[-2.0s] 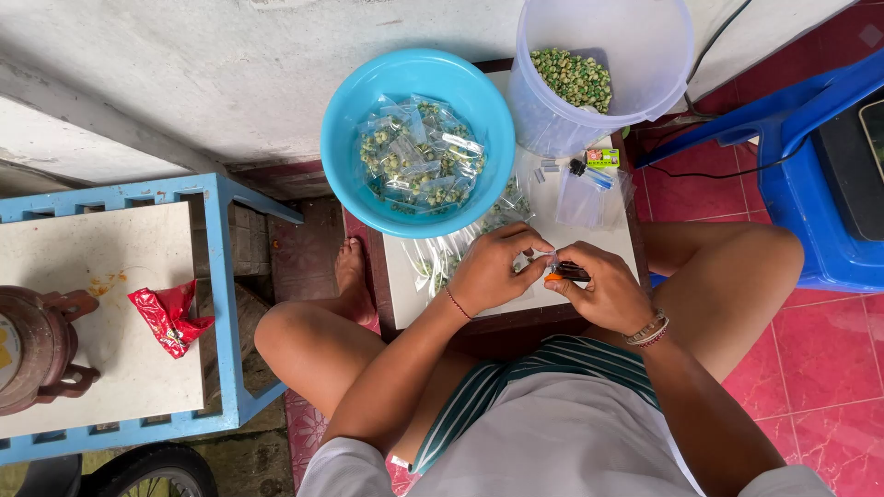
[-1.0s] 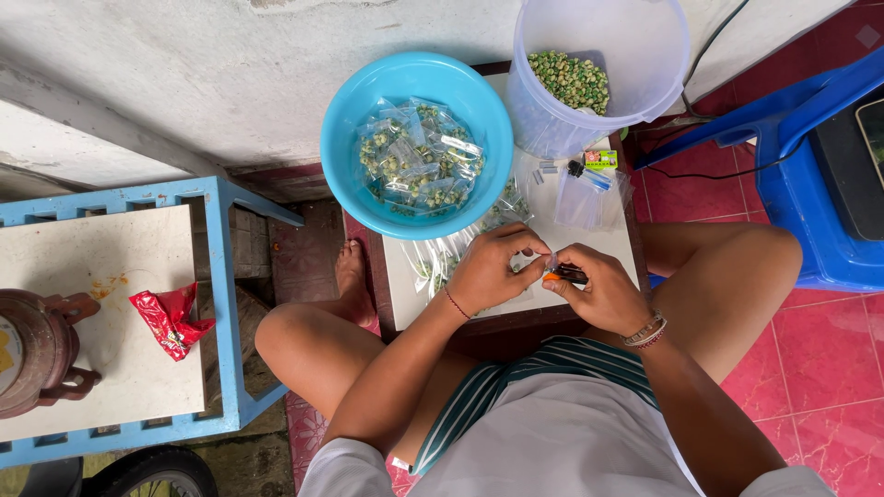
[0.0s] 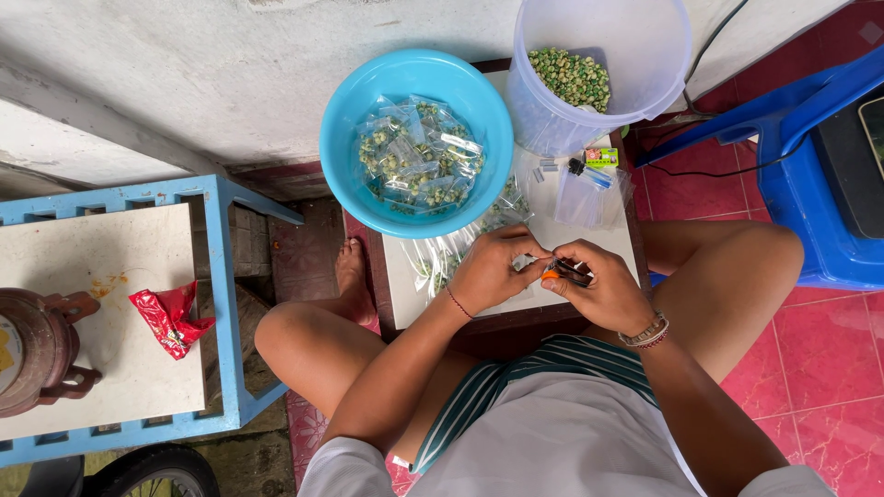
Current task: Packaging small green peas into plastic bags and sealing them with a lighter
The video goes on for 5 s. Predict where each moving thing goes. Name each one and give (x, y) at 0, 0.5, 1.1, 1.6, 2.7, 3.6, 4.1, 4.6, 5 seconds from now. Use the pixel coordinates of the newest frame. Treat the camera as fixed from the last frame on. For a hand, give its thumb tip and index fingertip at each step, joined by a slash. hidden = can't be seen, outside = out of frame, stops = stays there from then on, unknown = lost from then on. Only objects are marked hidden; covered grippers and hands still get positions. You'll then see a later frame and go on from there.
small orange and black stapler: (562, 272) (564, 270) (571, 264) (572, 262) (573, 263) (573, 262) (574, 254) (577, 270) (585, 268)
small clear bag of peas: (536, 260) (536, 259) (540, 259) (543, 256) (544, 256) (544, 256) (547, 250) (395, 169) hidden
left hand: (547, 259)/(547, 259) (546, 259)/(547, 257) (535, 267)/(550, 248) (544, 260)/(550, 249) (546, 260)/(553, 249) (545, 260)/(553, 251) (542, 255)/(549, 241) (408, 172)/(395, 152) (454, 208)/(453, 202)
right hand: (546, 283)/(553, 264) (547, 280)/(553, 263) (552, 272)/(559, 256) (554, 269)/(560, 255) (556, 270)/(562, 255) (555, 267)/(560, 254) (555, 268)/(566, 240) (574, 277)/(576, 266) (572, 269)/(581, 260)

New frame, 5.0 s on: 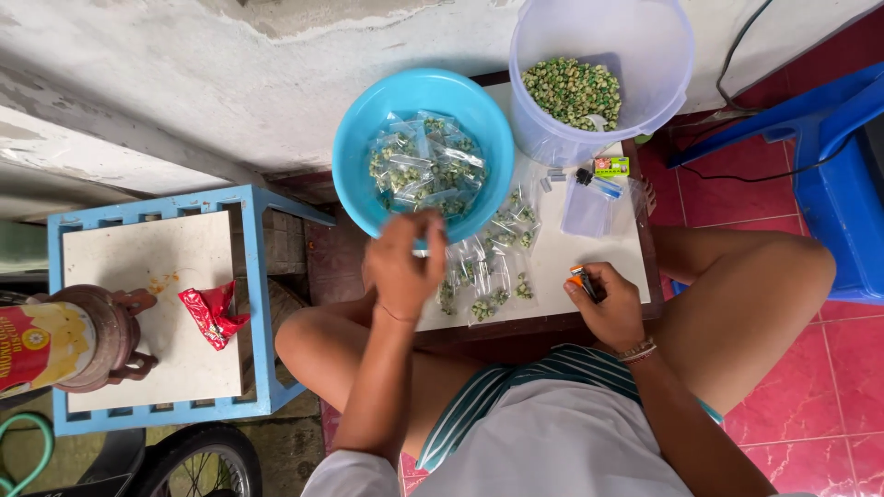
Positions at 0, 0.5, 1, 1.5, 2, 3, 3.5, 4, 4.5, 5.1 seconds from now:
small orange and black stapler: (581, 282) (575, 282) (574, 284) (578, 274) (602, 274) (612, 264) (626, 268) (621, 276) stops
small clear bag of peas: hidden hidden (530, 237) (560, 252) (563, 247) (567, 256) (572, 292) (565, 300) (563, 295) (563, 286)
left hand: (442, 225)/(441, 219) (495, 263)/(481, 241) (491, 252)/(488, 250) (502, 263)/(499, 262) (496, 270)/(497, 267) (502, 273)/(494, 255) (554, 291)/(552, 275) (546, 293)/(534, 287) (547, 289)/(543, 279) (542, 289)/(547, 280)
right hand: (568, 282)/(578, 273) (560, 289)/(570, 276) (559, 290)/(568, 277) (575, 276)/(569, 267) (583, 279)/(585, 280) (589, 267)/(590, 265) (595, 276)/(591, 268) (582, 285)/(586, 273) stops

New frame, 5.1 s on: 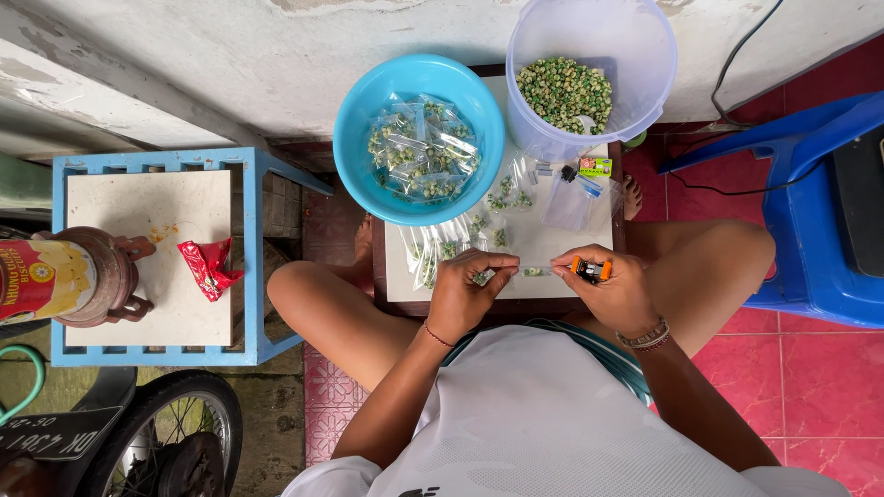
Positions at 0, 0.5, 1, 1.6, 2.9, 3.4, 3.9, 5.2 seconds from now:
small orange and black stapler: (590, 269) (577, 273) (588, 267) (585, 270) (582, 268) (579, 274) (582, 274) (545, 292)
small clear bag of peas: (533, 269) (531, 261) (536, 279) (533, 281) (532, 276) (532, 279) (535, 282) (519, 288)
left hand: (514, 270)/(518, 262) (516, 271)/(516, 268) (516, 271)/(515, 269) (513, 273)/(519, 268) (512, 274)/(517, 260) (533, 291)/(531, 277) (531, 287)/(532, 282) (525, 289)/(525, 284)
right hand: (554, 265)/(558, 259) (557, 268)/(555, 265) (558, 267)/(559, 262) (553, 270)/(550, 260) (556, 270)/(552, 263) (554, 273)/(550, 266) (554, 275)/(552, 268) (533, 311)/(531, 280)

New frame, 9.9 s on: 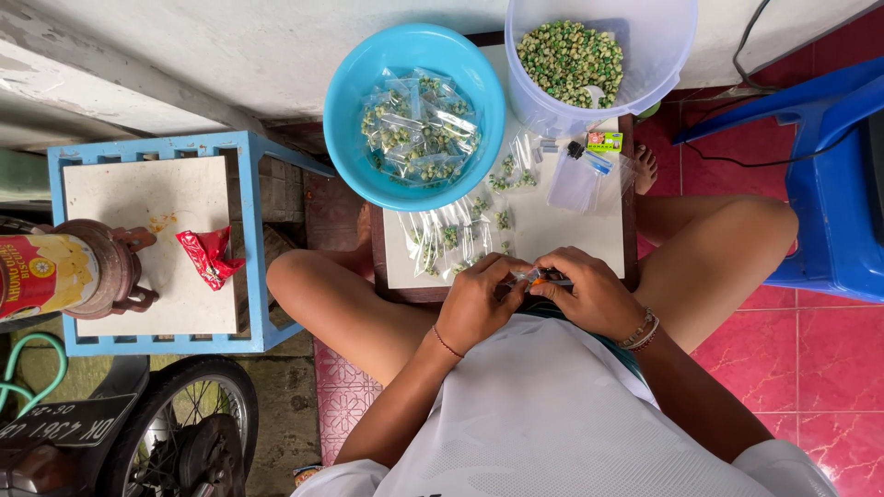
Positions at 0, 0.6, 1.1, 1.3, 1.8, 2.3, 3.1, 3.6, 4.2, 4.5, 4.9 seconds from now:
small orange and black stapler: (551, 276) (551, 277) (548, 277) (549, 277) (549, 278) (549, 278) (549, 278) (545, 278) (568, 246) stops
small clear bag of peas: (526, 276) (529, 277) (527, 278) (528, 276) (530, 277) (530, 279) (530, 279) (527, 280) (438, 224) hidden hidden
left hand: (524, 284)/(530, 269) (528, 281)/(534, 275) (520, 282)/(529, 274) (521, 283)/(531, 276) (522, 284)/(530, 278) (522, 284)/(531, 281) (521, 285)/(530, 284) (523, 282)/(533, 275) (445, 227)/(445, 215) (419, 129)/(388, 94) (395, 267)/(389, 259)
right hand: (534, 288)/(537, 271) (534, 286)/(538, 269) (531, 289)/(534, 267) (532, 289)/(535, 268) (533, 289)/(537, 270) (533, 288)/(537, 270) (533, 289)/(537, 274) (532, 287)/(535, 272) (560, 246)/(563, 238) (558, 252)/(566, 243) (557, 244)/(564, 238)

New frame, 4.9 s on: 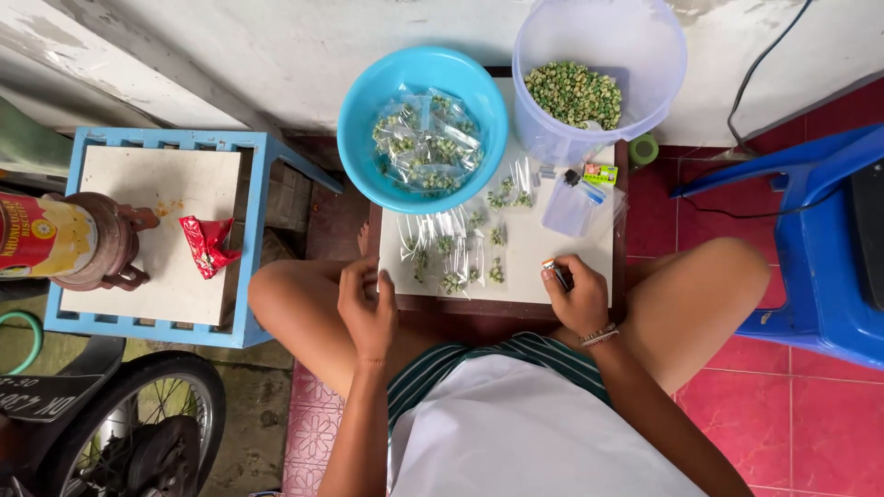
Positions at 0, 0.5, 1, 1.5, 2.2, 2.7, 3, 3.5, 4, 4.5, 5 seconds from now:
small orange and black stapler: (557, 272) (560, 266) (560, 268) (549, 280) (542, 264) (551, 183) (549, 175) (560, 169) (576, 163) (576, 171) (577, 177)
small clear bag of peas: (453, 276) (453, 276) (452, 281) (450, 287) (489, 257) (512, 193) (513, 176) stops
left hand: (382, 271)/(377, 261) (442, 280)/(436, 261) (457, 274)/(453, 260) (460, 297)/(457, 294) (482, 253)/(482, 242) (512, 181)/(511, 165) (513, 186)/(503, 139) (498, 174)/(499, 164) (498, 170)/(498, 154) (496, 167)/(495, 159) (495, 170)/(497, 161)
right hand: (545, 272)/(552, 267) (548, 264)/(554, 265) (545, 263)/(552, 265) (548, 286)/(547, 276) (517, 296)/(522, 244) (523, 194)/(524, 183) (521, 186)/(522, 177) (527, 178)/(527, 171) (533, 168)/(539, 157) (534, 173)/(541, 167) (538, 180)/(542, 174)

